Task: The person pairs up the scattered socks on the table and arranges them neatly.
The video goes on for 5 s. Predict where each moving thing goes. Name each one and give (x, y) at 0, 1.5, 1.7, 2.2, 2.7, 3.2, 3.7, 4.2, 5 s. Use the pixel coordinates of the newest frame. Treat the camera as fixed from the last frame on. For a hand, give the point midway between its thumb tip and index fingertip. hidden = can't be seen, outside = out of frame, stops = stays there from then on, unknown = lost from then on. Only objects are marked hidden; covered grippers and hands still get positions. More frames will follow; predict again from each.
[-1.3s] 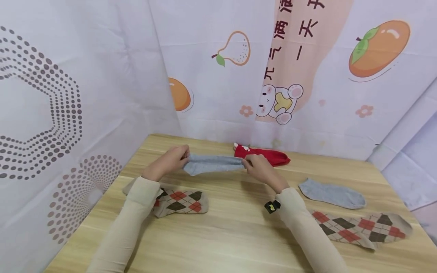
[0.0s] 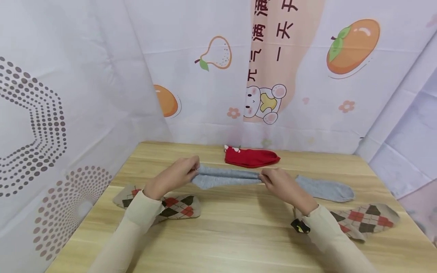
gray ankle sock: (227, 177) (251, 201) (252, 204) (253, 210) (256, 210) (254, 211) (263, 212) stops
left hand: (195, 173) (218, 194) (221, 198) (224, 201) (229, 208) (227, 214) (247, 201) (278, 188) (298, 184)
right hand: (261, 182) (284, 202) (285, 206) (283, 208) (286, 205) (293, 202) (298, 197) (305, 192) (330, 178)

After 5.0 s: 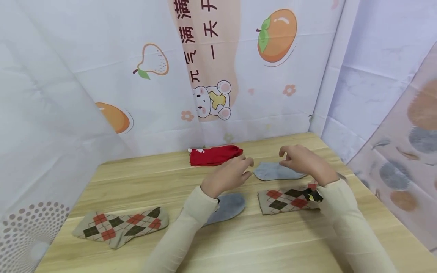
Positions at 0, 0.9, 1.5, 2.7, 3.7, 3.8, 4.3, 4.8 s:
gray ankle sock: (279, 171) (279, 171) (281, 171) (272, 156) (266, 152) (265, 153) (255, 158) (250, 161)
left hand: (251, 173) (260, 163) (261, 167) (251, 154) (241, 151) (239, 152) (228, 158) (223, 166)
right hand: (280, 162) (296, 156) (298, 164) (291, 150) (285, 152) (285, 152) (278, 154) (273, 157)

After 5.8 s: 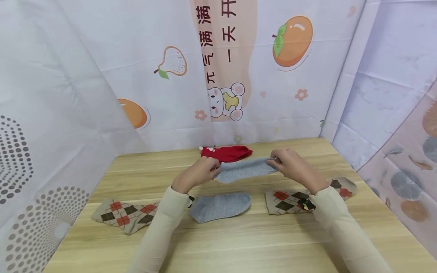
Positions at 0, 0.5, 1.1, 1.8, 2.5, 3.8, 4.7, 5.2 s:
gray ankle sock: (245, 170) (234, 174) (215, 186) (207, 194) (209, 196) (203, 188) (205, 168) (203, 169)
left hand: (215, 176) (208, 181) (192, 195) (187, 201) (212, 218) (214, 207) (218, 186) (222, 180)
right hand: (270, 166) (264, 168) (248, 183) (243, 196) (227, 207) (224, 202) (227, 180) (224, 169)

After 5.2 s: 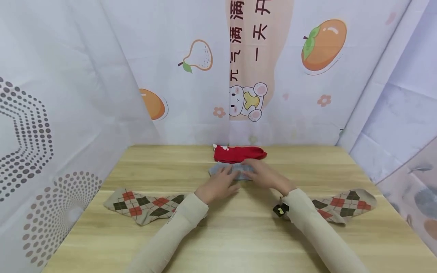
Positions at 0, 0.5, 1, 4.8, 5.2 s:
beige argyle sock: (148, 207) (148, 207) (148, 207) (174, 188) (185, 192)
left hand: (238, 180) (236, 171) (211, 169) unknown
right hand: (241, 170) (237, 164) (221, 170) (212, 188) (226, 192)

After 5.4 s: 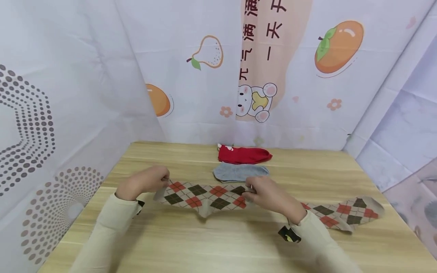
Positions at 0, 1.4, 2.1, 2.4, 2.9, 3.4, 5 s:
beige argyle sock: (205, 198) (237, 213) (241, 214) stops
left hand: (163, 187) (191, 205) (194, 198) (201, 198) (227, 201) (252, 202) (300, 205)
right hand: (247, 197) (276, 208) (284, 194) (287, 194) (297, 197) (320, 197) unknown

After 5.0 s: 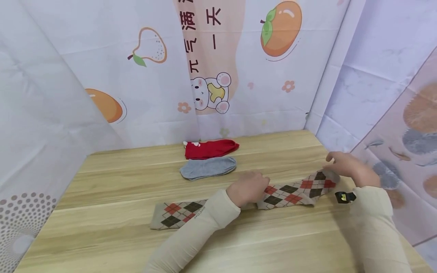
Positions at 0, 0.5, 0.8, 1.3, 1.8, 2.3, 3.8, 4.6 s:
beige argyle sock: (298, 192) (299, 192) (299, 193) (296, 174) (284, 164) (285, 161) (201, 196) (178, 202)
left hand: (262, 193) (263, 194) (265, 194) (261, 171) (244, 159) (238, 156) (163, 188) (144, 195)

